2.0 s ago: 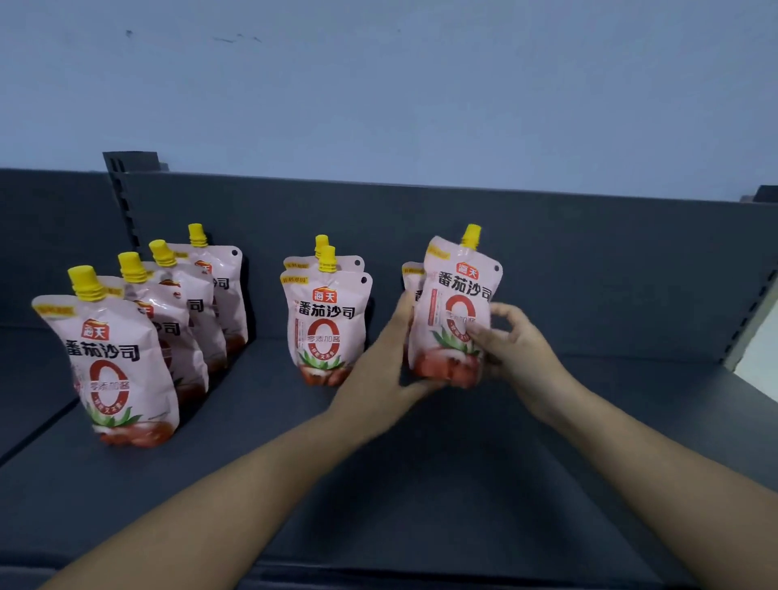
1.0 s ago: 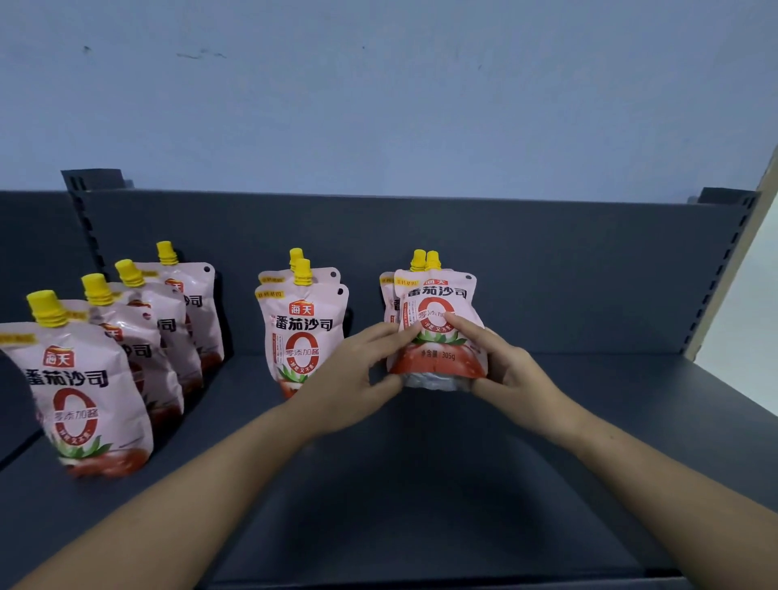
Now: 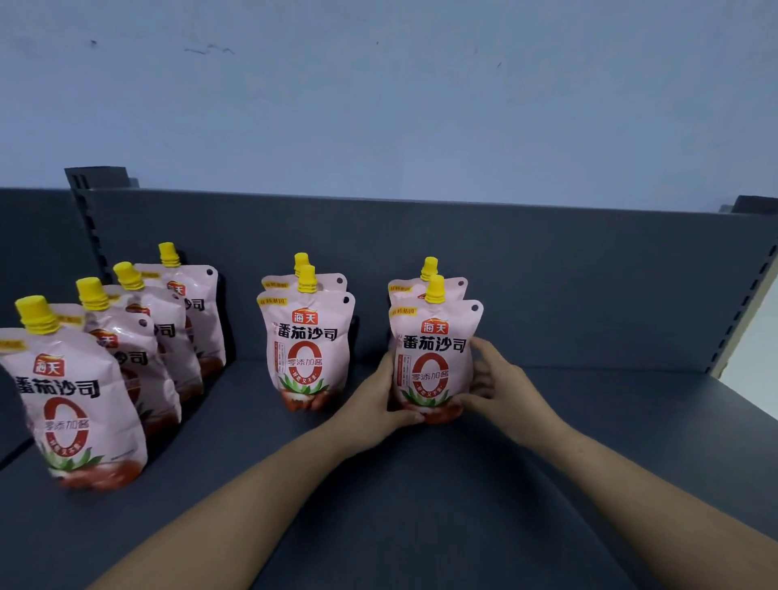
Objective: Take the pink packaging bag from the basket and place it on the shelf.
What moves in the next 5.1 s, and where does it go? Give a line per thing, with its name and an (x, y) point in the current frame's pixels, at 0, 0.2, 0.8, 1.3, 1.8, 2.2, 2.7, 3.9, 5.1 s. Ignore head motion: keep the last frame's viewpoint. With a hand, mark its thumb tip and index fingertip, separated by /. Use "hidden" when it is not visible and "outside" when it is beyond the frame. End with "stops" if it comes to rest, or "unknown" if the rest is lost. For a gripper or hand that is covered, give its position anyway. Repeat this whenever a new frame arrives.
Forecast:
pink ketchup pouch with yellow cap: (306, 347) (306, 347) (306, 347) (306, 347) (304, 343) (295, 325) (291, 314) (298, 352) (295, 348)
left hand: (424, 420)/(417, 349) (420, 410)/(413, 362) (403, 401)/(391, 382) (375, 386)/(374, 387) (296, 415)/(283, 361) (304, 398)/(284, 324) (290, 382)/(267, 297) (303, 415)/(284, 325) (167, 485)/(196, 447)
right hand: (453, 400)/(452, 337) (454, 391)/(449, 340) (422, 402)/(450, 403) (389, 408)/(407, 415) (317, 392)/(330, 372) (304, 408)/(331, 304) (304, 382)/(306, 297) (323, 393)/(326, 343) (322, 478)/(313, 447)

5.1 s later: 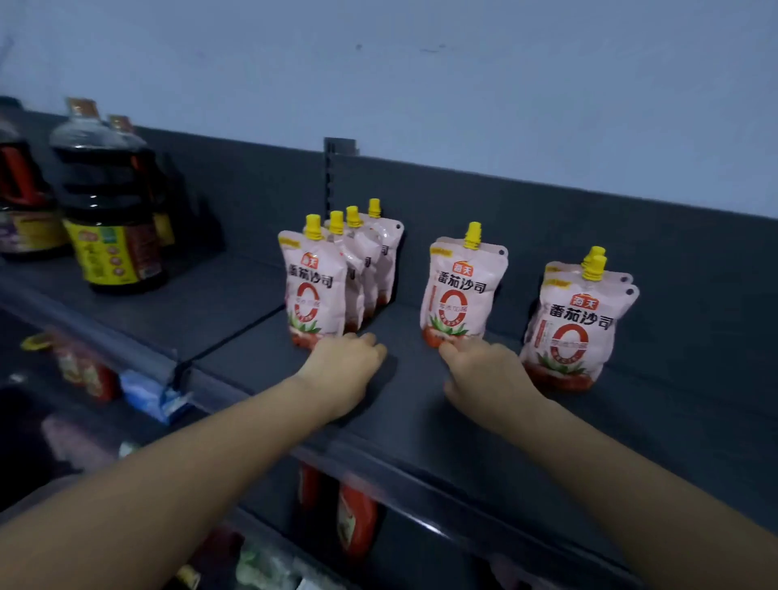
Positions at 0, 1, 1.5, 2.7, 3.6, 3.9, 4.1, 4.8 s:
left hand: (356, 359)/(374, 344) outside outside outside outside outside outside outside
right hand: (457, 399)/(455, 373) outside outside outside (43, 572)/(55, 560) outside outside/(51, 575) outside

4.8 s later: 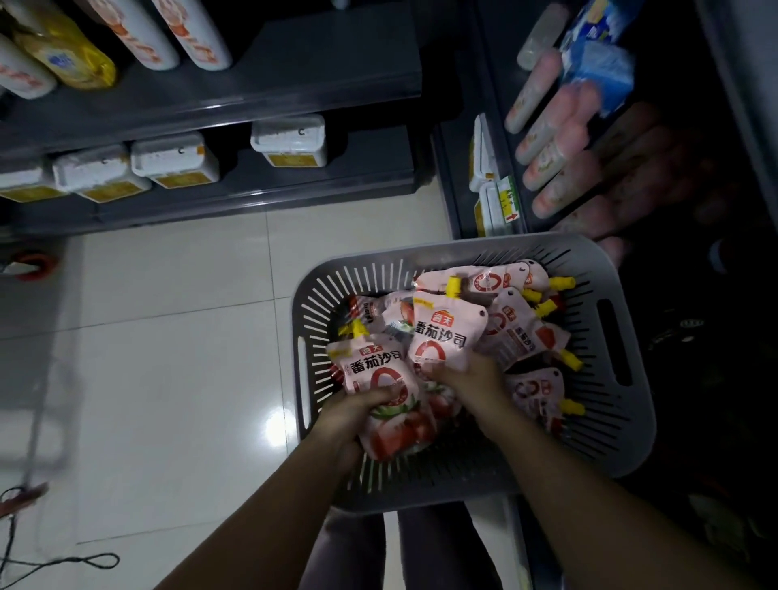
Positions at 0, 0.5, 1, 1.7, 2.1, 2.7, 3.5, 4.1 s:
pink ketchup pouch with yellow cap: (381, 393) (423, 362) hidden hidden hidden hidden hidden hidden
pink ketchup pouch with yellow cap: (442, 347) (558, 336) hidden hidden hidden hidden hidden hidden
left hand: (406, 397)/(395, 386) (449, 369)/(450, 339) unknown
right hand: (423, 369)/(429, 359) (542, 373)/(520, 328) unknown

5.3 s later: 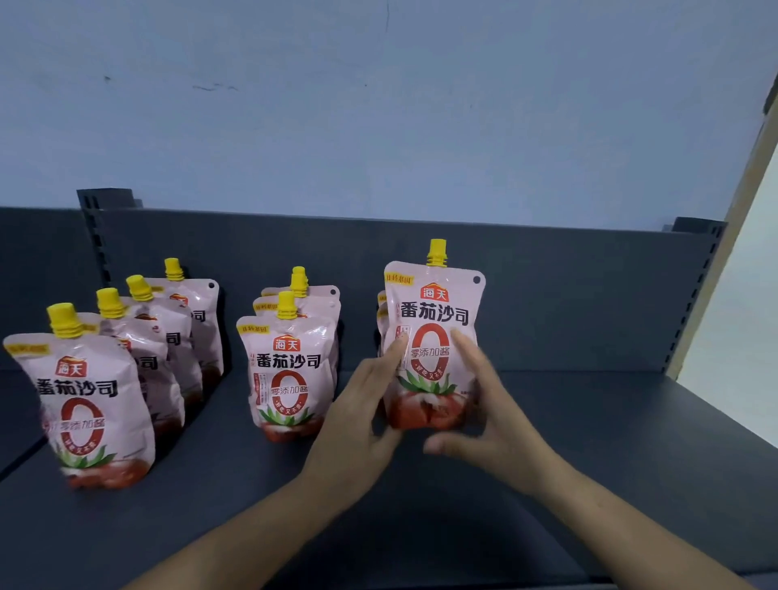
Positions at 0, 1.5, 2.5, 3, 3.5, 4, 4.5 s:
pink ketchup pouch with yellow cap: (430, 347) (425, 386) (421, 374) (424, 374) hidden hidden hidden
left hand: (415, 416)/(411, 329) (426, 441)/(420, 371) (403, 416)/(386, 390) (249, 466)/(248, 439) unknown
right hand: (421, 439)/(447, 332) (430, 427)/(437, 351) (427, 418)/(457, 395) (319, 446)/(322, 429) outside unknown

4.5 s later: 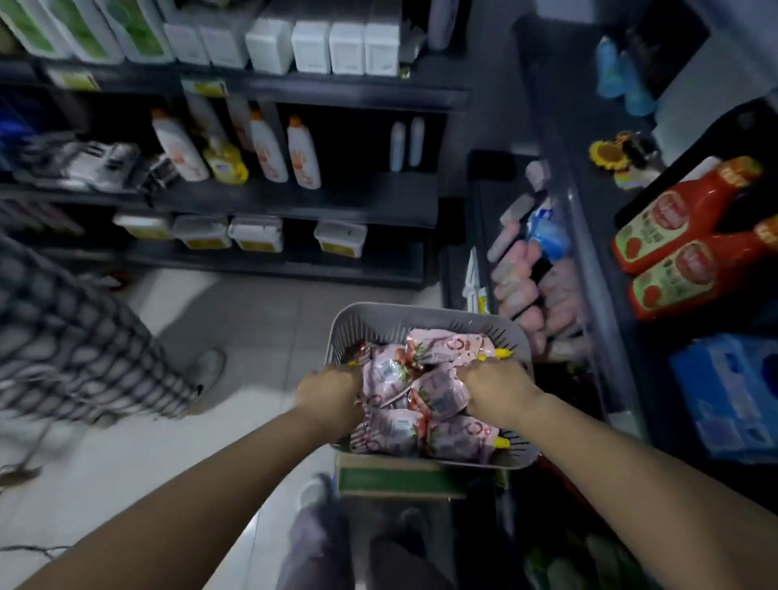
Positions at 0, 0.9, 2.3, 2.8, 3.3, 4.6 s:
pink ketchup pouch with yellow cap: (385, 375) (388, 369) (378, 405) (384, 407) (398, 330) hidden
pink ketchup pouch with yellow cap: (440, 392) (441, 387) (454, 414) (443, 412) (465, 331) hidden
left hand: (360, 400)/(356, 386) (383, 382)/(374, 342) (374, 402)/(355, 396) (396, 411)/(384, 405) (406, 335)/(411, 328) unknown
right hand: (471, 390)/(466, 371) (426, 357)/(427, 382) (461, 407)/(454, 408) (435, 415)/(443, 410) (461, 334)/(459, 322) unknown

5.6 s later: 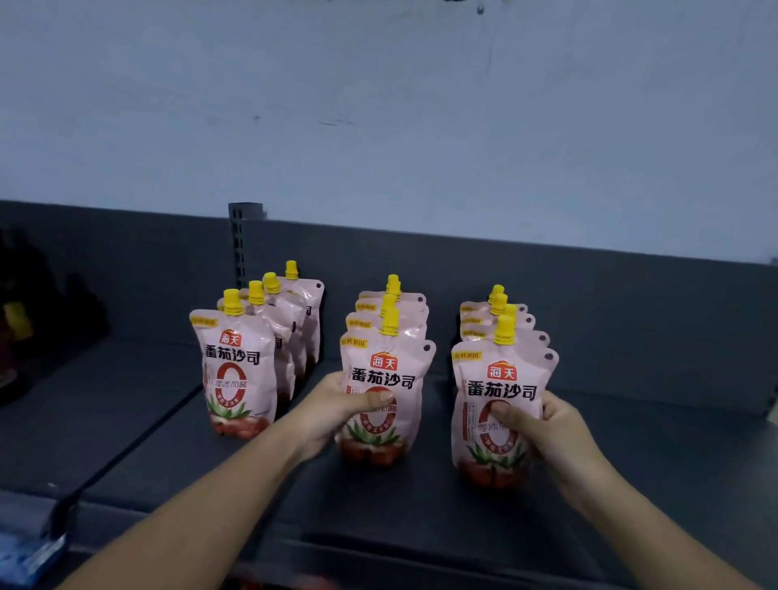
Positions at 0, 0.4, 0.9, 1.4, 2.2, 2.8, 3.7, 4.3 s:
pink ketchup pouch with yellow cap: (498, 412) (502, 408) (509, 406) (506, 406) (538, 383) (533, 388) (508, 416) (505, 407)
left hand: (393, 401)/(398, 381) (371, 411)/(376, 381) (361, 407)/(365, 390) (445, 473)/(440, 443) (547, 471)/(541, 381) (490, 458)/(530, 374) (512, 464)/(505, 400) (498, 456)/(484, 402)
right hand: (485, 410)/(485, 392) (493, 416)/(491, 395) (508, 422)/(505, 402) (512, 420)/(501, 408) (548, 482)/(543, 369) (559, 489)/(537, 396) (514, 457)/(523, 401) (515, 444)/(520, 408)

